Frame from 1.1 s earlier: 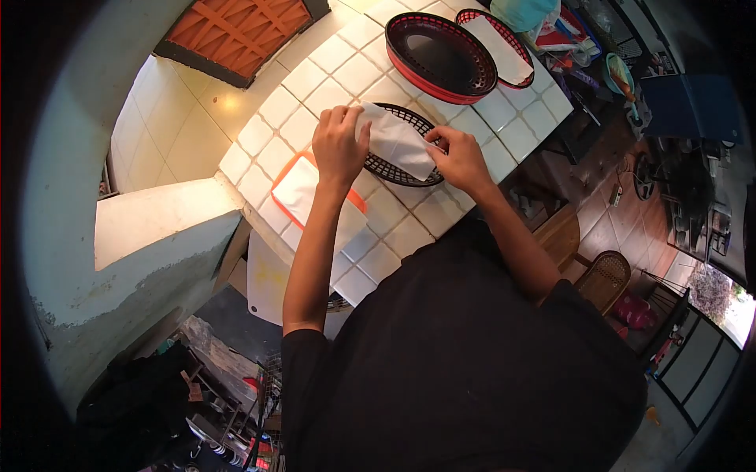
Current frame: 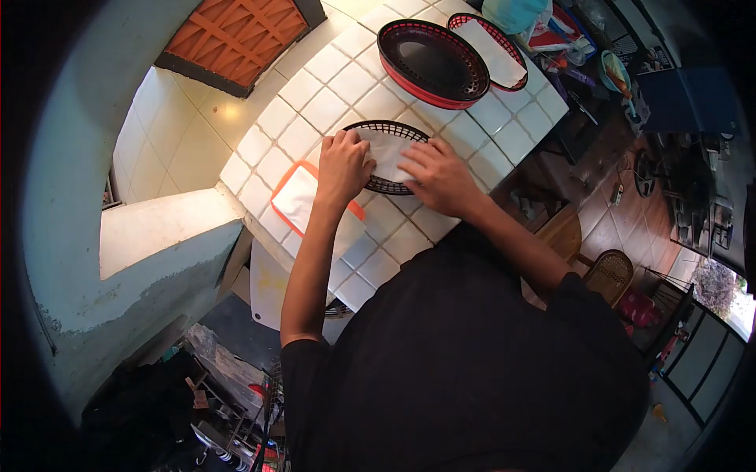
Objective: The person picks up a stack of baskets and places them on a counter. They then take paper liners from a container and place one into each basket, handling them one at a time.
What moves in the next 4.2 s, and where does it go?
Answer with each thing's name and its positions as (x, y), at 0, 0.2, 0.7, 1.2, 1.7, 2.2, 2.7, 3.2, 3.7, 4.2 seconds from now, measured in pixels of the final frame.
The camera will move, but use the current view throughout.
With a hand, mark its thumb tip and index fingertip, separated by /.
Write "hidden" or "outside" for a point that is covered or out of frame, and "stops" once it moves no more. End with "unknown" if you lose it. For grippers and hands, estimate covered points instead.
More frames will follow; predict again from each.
white paper liner: (389, 155) (389, 154) (388, 155) (381, 162) (383, 164) (395, 171) (394, 174) (395, 171) (394, 169) (399, 174)
black oval plastic basket: (387, 157) (386, 155) (384, 155) (382, 162) (382, 162) (391, 171) stops
left hand: (371, 162)/(366, 152) (365, 157)/(361, 146) (369, 153)/(366, 135) (389, 200)/(390, 211) (395, 190)/(382, 202) (409, 204)/(393, 207) (400, 210)/(397, 211) (419, 215)/(394, 221) (413, 212)/(390, 210) (379, 203)/(362, 206)
right hand: (409, 184)/(404, 168) (415, 200)/(408, 182) (414, 198)/(401, 179) (421, 189)/(411, 178) (413, 149)/(414, 135) (425, 175)/(425, 160) (424, 176)/(426, 160) (431, 205)/(431, 200) (432, 206)/(434, 198) (423, 166)/(418, 156)

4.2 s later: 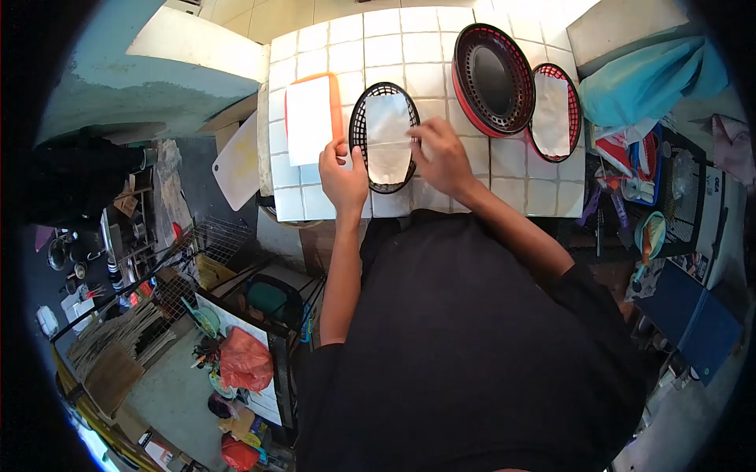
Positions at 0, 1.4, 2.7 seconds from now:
white paper liner: (387, 138) (402, 137) (555, 111)
black oval plastic basket: (384, 137) (403, 137) (555, 110)
left hand: (357, 149)/(343, 140) (370, 145)/(365, 161) (369, 138)/(364, 141)
right hand: (410, 148)/(414, 137) (432, 132)/(437, 128) (580, 117)/(585, 117)

